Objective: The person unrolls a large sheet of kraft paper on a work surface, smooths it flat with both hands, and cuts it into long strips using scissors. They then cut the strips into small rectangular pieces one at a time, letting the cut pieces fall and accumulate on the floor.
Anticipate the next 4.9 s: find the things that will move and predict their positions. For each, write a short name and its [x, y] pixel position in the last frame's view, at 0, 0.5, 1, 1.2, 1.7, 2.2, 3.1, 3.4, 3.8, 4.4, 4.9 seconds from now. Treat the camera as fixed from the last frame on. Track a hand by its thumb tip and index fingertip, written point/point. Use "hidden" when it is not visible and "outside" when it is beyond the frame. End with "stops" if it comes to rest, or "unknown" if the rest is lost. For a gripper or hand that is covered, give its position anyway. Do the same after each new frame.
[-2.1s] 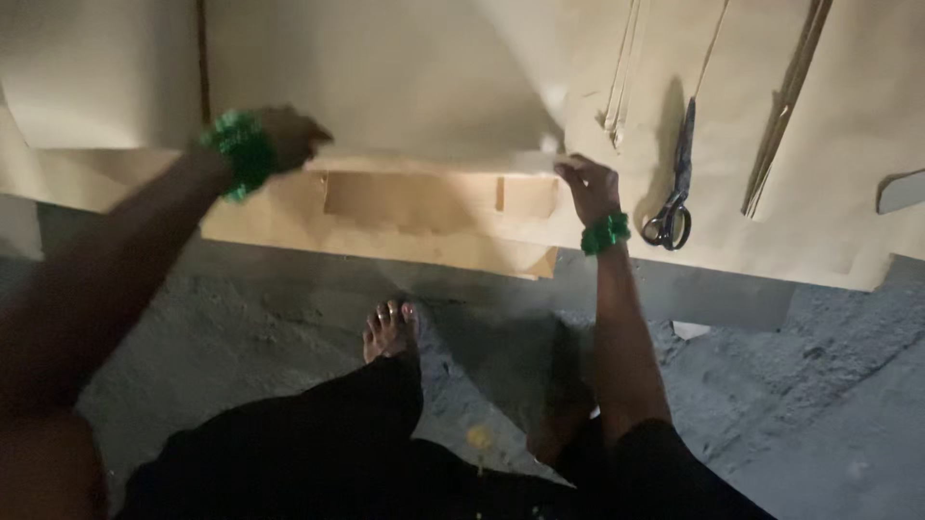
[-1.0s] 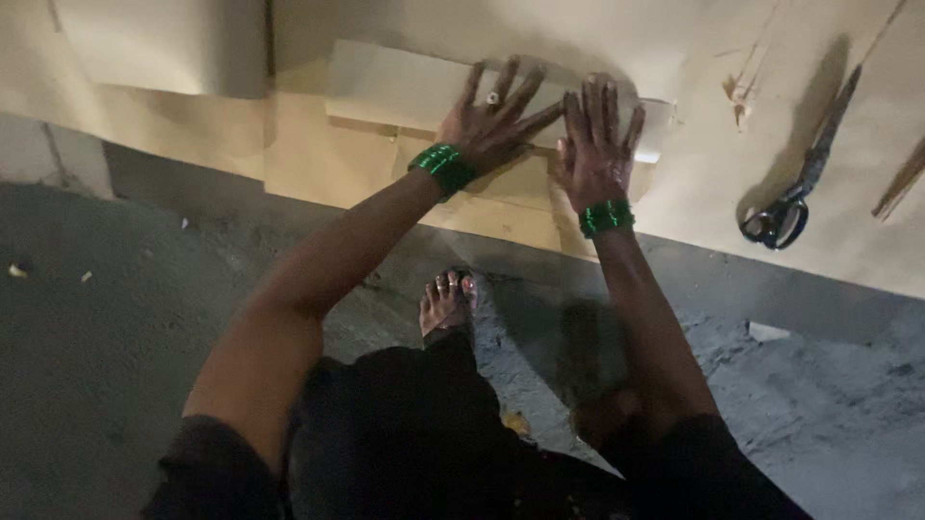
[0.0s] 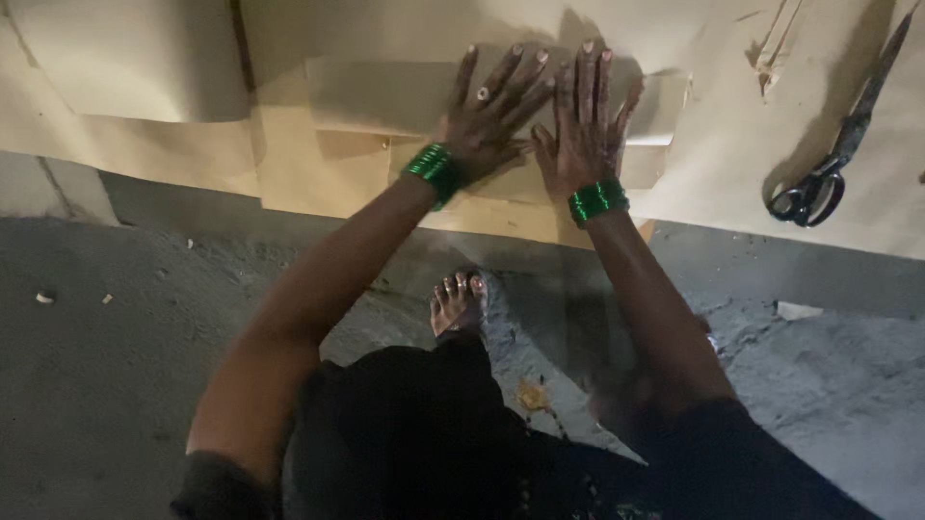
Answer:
large kraft paper sheet: [470, 36] [475, 13] [473, 27] outside outside outside outside outside outside outside outside
folded kraft paper strip: [494, 104] [480, 88] [484, 97] [491, 82] [497, 19] [491, 1] [489, 31] [489, 39] [497, 41] outside [493, 46]
left hand: [542, 160]/[567, 72] [421, 142]/[416, 56] [477, 159]/[481, 75] [471, 126]/[480, 50] [464, 19]/outside outside [519, 66]/outside [423, 66]/outside [423, 83]/outside [462, 25]/outside [430, 40]/[442, 20]
right hand: [532, 128]/[565, 62] [539, 114]/[577, 44] [559, 139]/[581, 70] [575, 123]/[597, 51] [642, 37]/[624, 15] [620, 9]/outside [508, 78]/outside [526, 97]/[543, 3] [510, 86]/[519, 8] [605, 46]/outside [635, 57]/[626, 31]

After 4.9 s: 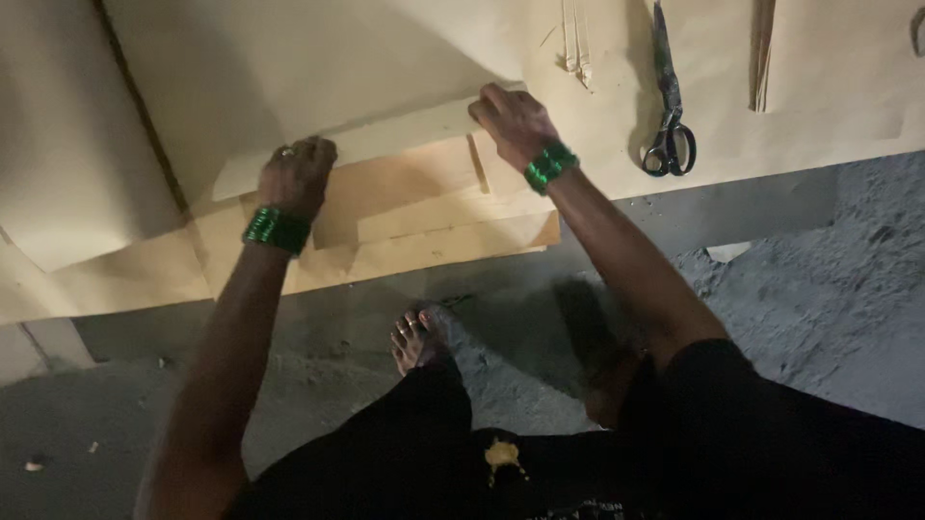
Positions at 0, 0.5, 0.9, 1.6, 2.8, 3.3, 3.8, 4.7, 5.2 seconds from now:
large kraft paper sheet: [332, 65] [328, 38] [336, 56] [355, 54] [325, 35] [323, 45] [332, 46] [355, 91] [342, 82]
folded kraft paper strip: [376, 140] [366, 102] [379, 116] [385, 125] [382, 116] [378, 119] [377, 119] [382, 152] [382, 140]
left hand: [326, 151]/[331, 135] [310, 119]/[334, 59] [385, 150]/[341, 77] [377, 173]/[327, 91] [340, 132]/[332, 109] [370, 149]/[350, 75] [351, 118]/[341, 100] [340, 182]/[294, 136] [381, 163]/[348, 106]
right hand: [488, 113]/[472, 99] [464, 83]/[433, 53] [371, 139]/[360, 81] [468, 134]/[466, 50] [454, 94]/[440, 67] [439, 106]/[412, 54] [438, 89]/[429, 55] [446, 123]/[429, 59] [407, 140]/[385, 90]

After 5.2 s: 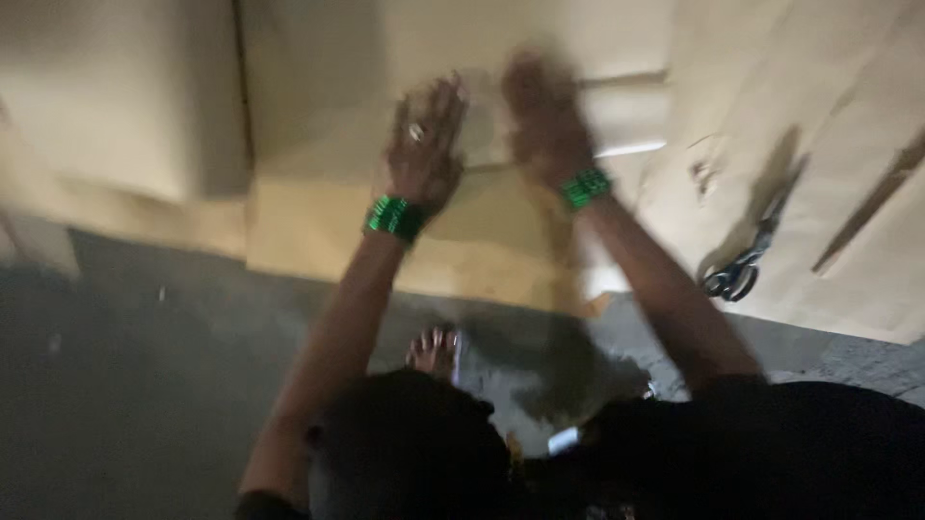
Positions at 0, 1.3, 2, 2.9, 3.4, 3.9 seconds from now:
large black-handled scissors: [756, 246] [761, 224] [654, 191] [629, 194] [536, 233] [543, 272]
large kraft paper sheet: [462, 40] [449, 51] [421, 101] [427, 103] [412, 111] [398, 119]
folded kraft paper strip: [477, 126] [560, 130] [530, 153] [540, 160] [525, 162] [512, 164]
left hand: [467, 151]/[461, 77] [517, 188]/[524, 113] [501, 211]/[504, 137] [490, 155]/[531, 129] unknown
right hand: [500, 133]/[503, 69] [736, 210]/[768, 195] [644, 185]/[657, 153] [626, 177]/[640, 146] [518, 247]/[519, 226] [518, 278]/[573, 233]

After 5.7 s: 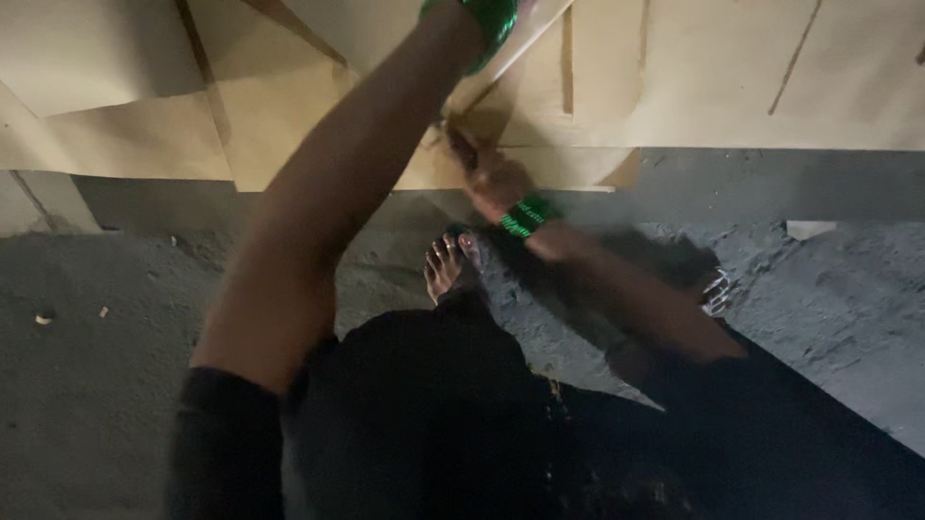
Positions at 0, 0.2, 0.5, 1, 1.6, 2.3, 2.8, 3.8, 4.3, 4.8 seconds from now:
large black-handled scissors: [457, 144] [463, 177] [652, 101] [790, 54] [786, 63] [626, 217] [605, 184] [596, 190] [594, 195] [595, 202]
large kraft paper sheet: hidden outside outside outside outside [644, 16] [640, 26] [655, 25] [648, 34] [644, 45]
folded kraft paper strip: hidden outside outside outside [489, 46] [491, 68] [500, 84] [491, 84] [486, 87] [471, 92]
right hand: [472, 156]/[469, 124] [474, 178]/[464, 151] [679, 134]/[658, 70] [780, 97]/[795, 51] [751, 112]/[787, 95] [651, 266]/[629, 261] [633, 238]/[619, 236] [615, 243]/[608, 233] [608, 235]/[600, 223] [602, 238]/[600, 231]

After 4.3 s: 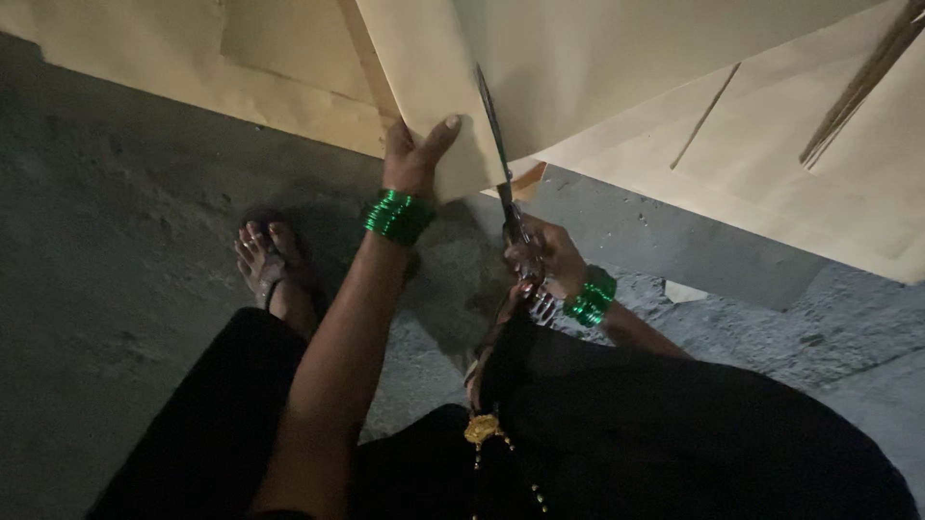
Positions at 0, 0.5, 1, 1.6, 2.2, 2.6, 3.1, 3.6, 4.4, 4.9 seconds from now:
large black-handled scissors: [509, 205] [508, 213] [507, 201] [501, 194] [504, 202] [510, 201] [505, 208] [502, 182] [498, 167] [495, 137]
large kraft paper sheet: [593, 51] [591, 66] [610, 79] [627, 96] [641, 100] [637, 109] [644, 119] [648, 125] [664, 130] [660, 130]
folded kraft paper strip: [419, 51] [407, 54] [416, 65] [427, 80] [431, 87] [442, 107] [432, 128] [453, 146] [463, 159] [463, 160]
left hand: [454, 122]/[451, 112] [436, 93]/[434, 93] [463, 128]/[445, 116] [467, 148]/[456, 139] [438, 96]/[429, 90] [451, 119]/[442, 111] [428, 94]/[413, 90] [446, 113]/[437, 102] [450, 97]/[441, 89] [451, 104]/[441, 89]
right hand: [511, 249]/[508, 236] [505, 252]/[507, 245] [503, 250]/[495, 222] [514, 239]/[504, 232] [503, 249]/[499, 239] [508, 247]/[500, 232] [507, 249]/[495, 221] [499, 235]/[501, 221] [495, 219]/[499, 210] [497, 188]/[489, 176]

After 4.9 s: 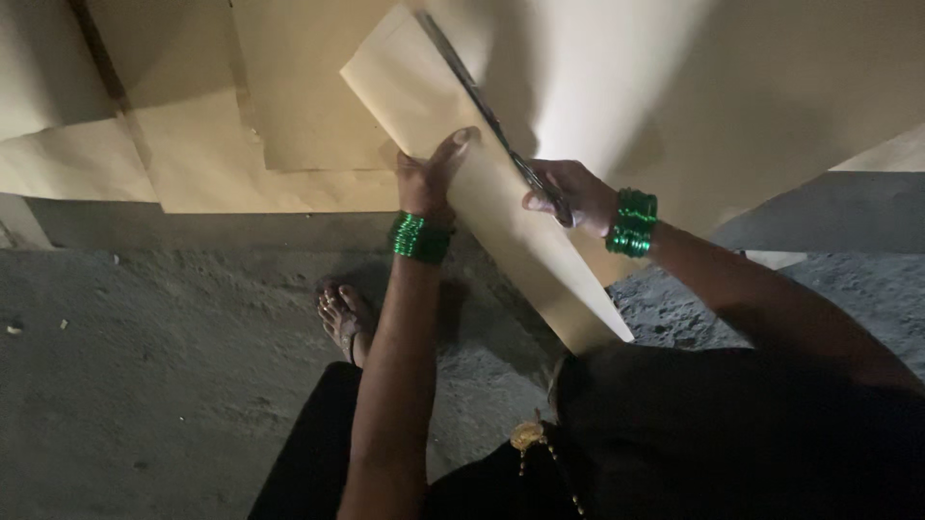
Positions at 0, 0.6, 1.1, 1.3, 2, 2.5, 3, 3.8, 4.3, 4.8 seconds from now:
large black-handled scissors: [512, 153] [508, 109] [527, 70] [406, 26] [464, 197] [463, 190] [459, 190] [477, 193] [477, 190] [474, 203]
large kraft paper sheet: [672, 94] [674, 50] stops
folded kraft paper strip: [484, 185] [466, 174] [322, 110] [94, 197] [282, 195] [282, 206] [293, 209] [284, 210] [302, 228] [297, 243]
left hand: [460, 138]/[451, 127] [423, 126]/[414, 113] [167, 82]/[102, 38] [321, 234]/[292, 166] [337, 159]/[332, 98] [362, 164]/[377, 105] [376, 165]/[395, 111] [394, 224]/[416, 174] [384, 190]/[404, 145] [375, 211]/[398, 172]
right hand: [524, 201]/[518, 191] [513, 163]/[522, 161] [520, 152]/[525, 124] [445, 150]/[445, 111] [486, 254]/[478, 245] [484, 252]/[478, 241] [485, 255]/[478, 242] [475, 250]/[489, 249] [474, 249]/[490, 252] [477, 255]/[490, 266]

